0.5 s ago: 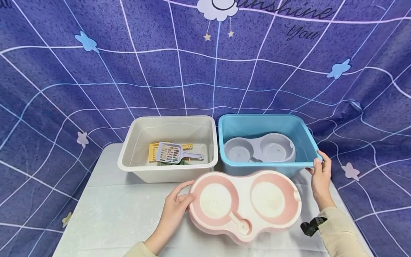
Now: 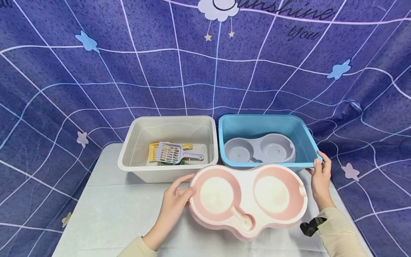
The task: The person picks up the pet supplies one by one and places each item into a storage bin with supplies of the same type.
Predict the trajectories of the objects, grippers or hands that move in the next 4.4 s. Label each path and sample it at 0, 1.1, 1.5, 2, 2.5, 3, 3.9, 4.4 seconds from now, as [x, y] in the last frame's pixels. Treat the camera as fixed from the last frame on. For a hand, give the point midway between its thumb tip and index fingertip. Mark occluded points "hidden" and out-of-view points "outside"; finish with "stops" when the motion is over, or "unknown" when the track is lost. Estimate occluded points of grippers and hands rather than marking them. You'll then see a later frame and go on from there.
pink double pet bowl: [248, 199] [258, 169] [264, 159] [266, 149] [263, 137] [265, 133] [264, 138] [265, 138]
left hand: [190, 183] [201, 152] [209, 142] [214, 132] [214, 124] [221, 120] [228, 122] [230, 125]

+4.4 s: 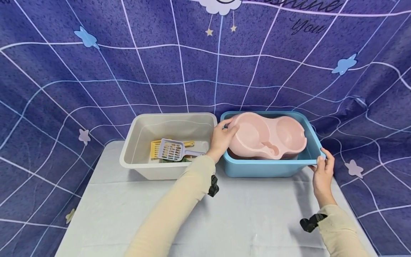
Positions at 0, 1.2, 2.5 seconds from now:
left hand: [231, 122] [226, 131] [209, 134]

